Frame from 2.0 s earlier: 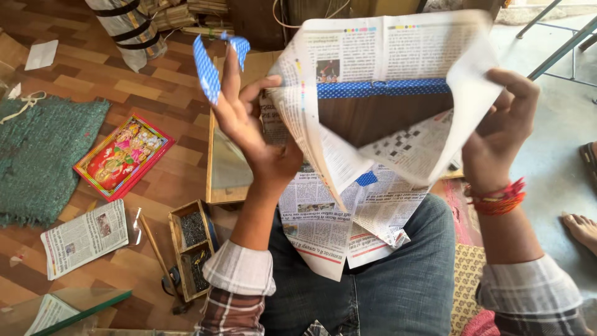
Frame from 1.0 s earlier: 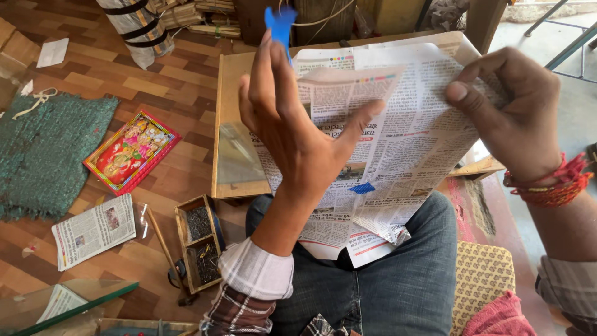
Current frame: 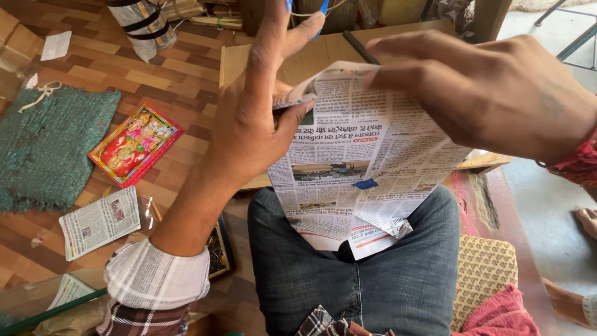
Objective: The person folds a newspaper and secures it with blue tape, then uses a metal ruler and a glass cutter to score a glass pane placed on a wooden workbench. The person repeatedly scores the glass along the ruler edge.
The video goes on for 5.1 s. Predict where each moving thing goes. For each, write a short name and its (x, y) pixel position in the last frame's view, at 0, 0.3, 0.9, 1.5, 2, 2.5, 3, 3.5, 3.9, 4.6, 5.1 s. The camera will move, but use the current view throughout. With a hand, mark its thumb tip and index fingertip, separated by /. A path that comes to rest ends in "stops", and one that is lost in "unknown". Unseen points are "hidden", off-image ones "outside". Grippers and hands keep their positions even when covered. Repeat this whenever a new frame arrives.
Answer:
newspaper-wrapped frame: (364, 154) (358, 158) (350, 168) (366, 166) (371, 167) (375, 167) (361, 165) (362, 167) (361, 169) (371, 162) (365, 159)
blue dotted tape piece: (322, 14) (317, 19) (308, 59) (377, 84) (380, 94) (387, 61) (382, 64) hidden hidden (355, 145) (362, 131)
blue dotted tape piece: (288, 5) (295, 13) (249, 19) (333, 27) (392, 33) (423, 49) (423, 58) (423, 65) (423, 70) (356, 91) (394, 94)
left hand: (314, 99)/(269, 6) (310, 105)/(266, 11) (270, 114)/(237, 8) (378, 105)/(381, 18) (371, 114)/(376, 30) (377, 120)/(409, 43) (368, 105)/(370, 35) (356, 125)/(396, 55) (338, 121)/(387, 81) (351, 159)/(346, 87) (356, 117)/(374, 95)
right hand: (419, 97)/(385, 66) (393, 125)/(391, 99) (380, 141)/(389, 145) (440, 136)/(448, 99) (494, 114)/(492, 104) (476, 118)/(476, 118) (379, 139)/(379, 121) (368, 135)/(374, 138) (365, 139)/(379, 124) (386, 132)/(378, 121) (391, 129)/(383, 120)

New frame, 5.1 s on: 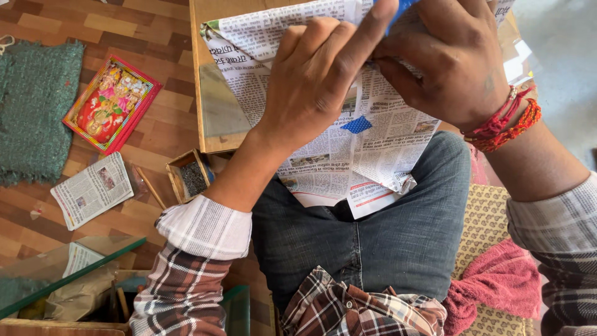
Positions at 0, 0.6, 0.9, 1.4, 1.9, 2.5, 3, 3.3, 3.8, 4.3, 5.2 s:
newspaper-wrapped frame: (364, 107) (360, 110) (352, 97) (351, 101) (358, 103) (359, 86) (358, 197) (360, 163) (340, 227) (337, 227) (332, 253)
blue dotted tape piece: (358, 71) (367, 52) (359, 45) (366, 55) (381, 47) (366, 30) (333, 97) hidden hidden hidden hidden
blue dotted tape piece: (403, 11) (429, 38) hidden hidden hidden (232, 86) (188, 91) (218, 155) (176, 160) (248, 183) (314, 230)
left hand: (353, 51)/(374, 13) (358, 42)/(413, 45) (364, 28)/outside (289, 35)/outside (291, 59)/(158, 4) (281, 126)/(230, 95) (203, 167)/(185, 94) (237, 198)/(216, 150) (217, 220)/(173, 165) (262, 214)/(242, 174) (304, 240)/(301, 241)
right hand: (398, 65)/(388, 53) (371, 72)/(397, 45) (370, 71)/(405, 31) (389, 46)/outside (372, 69)/(407, 3) (457, 80)/(499, 12) (483, 143)/(475, 121) (436, 198)/(440, 179) (470, 211)/(459, 181) (443, 194)/(426, 173) (373, 241)/(376, 225)

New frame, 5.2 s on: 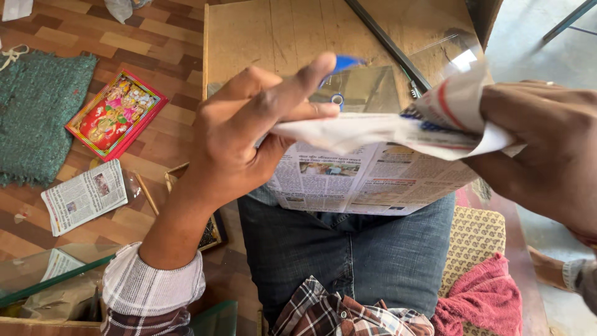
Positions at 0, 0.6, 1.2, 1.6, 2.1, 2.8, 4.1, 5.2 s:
newspaper-wrapped frame: (368, 159) (362, 167) (384, 200) (405, 221) (421, 189) (445, 207) (430, 199) (458, 184)
blue dotted tape piece: (343, 64) (298, 110) (312, 82) (361, 134) (377, 106) (368, 81) (333, 65) (404, 83)
left hand: (312, 123)/(314, 70) (292, 161)/(274, 98) (304, 194)/(289, 82) (303, 205)/(330, 125) (333, 198)/(350, 96) (363, 211)/(345, 67) (364, 232)/(306, 65) (344, 168)/(374, 80)
right hand: (446, 149)/(456, 109) (461, 214)/(410, 148) (469, 241)/(413, 166) (478, 263)/(419, 180) (513, 123)/(413, 156) (433, 150)/(397, 144) (424, 164)/(384, 135) outside/(548, 159)

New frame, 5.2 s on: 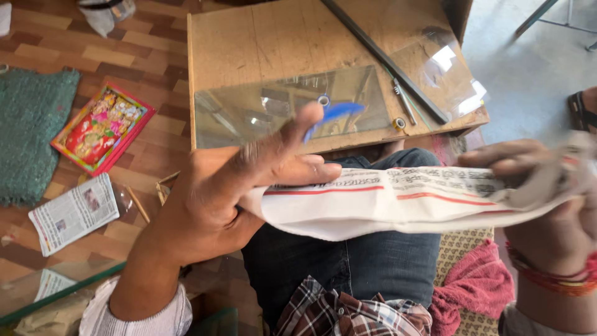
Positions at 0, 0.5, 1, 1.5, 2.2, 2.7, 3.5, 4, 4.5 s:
newspaper-wrapped frame: (401, 201) (394, 224) (385, 240) (356, 195) (338, 288) (333, 276) (335, 277) stops
blue dotted tape piece: (336, 113) (363, 179) (379, 209) (356, 102) (284, 272) outside (307, 265) (378, 290) (345, 255)
left hand: (293, 192)/(301, 116) (302, 201)/(349, 174) (332, 237)/(369, 208) (316, 191)/(343, 100) outside/(269, 275) outside/(308, 335) outside/(297, 262) outside/(359, 280) outside/(330, 254)
right hand: (530, 205)/(490, 168) (460, 221)/(439, 156) (444, 221)/(410, 199) (423, 214)/(426, 199) outside outside outside outside outside

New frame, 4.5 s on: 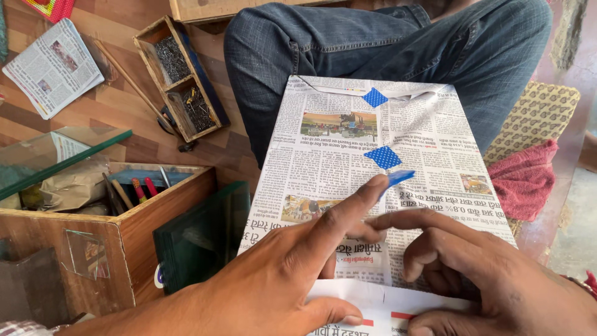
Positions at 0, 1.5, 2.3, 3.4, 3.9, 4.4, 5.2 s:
newspaper-wrapped frame: (378, 196) (380, 199) (372, 200) outside outside hidden hidden
blue dotted tape piece: (398, 178) (387, 280) (394, 284) hidden hidden hidden hidden
left hand: (357, 327)/(376, 178) (406, 303)/(386, 259) outside/(390, 305) outside outside (280, 27)/outside outside
right hand: (416, 328)/(413, 277) (428, 304)/(421, 289) (447, 322)/(421, 282) outside outside outside unknown

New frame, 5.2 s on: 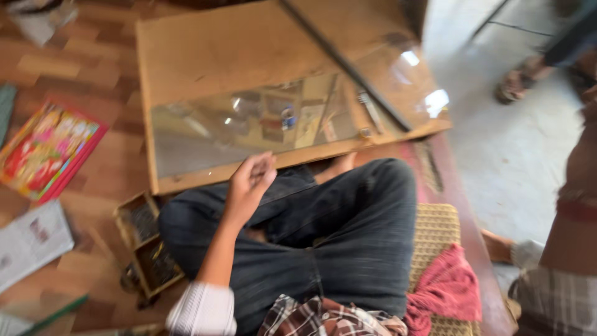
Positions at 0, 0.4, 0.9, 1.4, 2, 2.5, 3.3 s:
blue tape roll: (288, 119) (288, 119) (296, 92) (295, 65) (295, 65) (295, 65) hidden
long dark metal ruler: (343, 63) (343, 63) (343, 63) (343, 63) (343, 63) (379, 98) (249, 128)
left hand: (272, 173)/(269, 156) (254, 173)/(237, 138) (260, 172)/(240, 138) (234, 132)/(226, 107) (226, 134)/(218, 109) (229, 134)/(217, 110) (265, 145)/(251, 119)

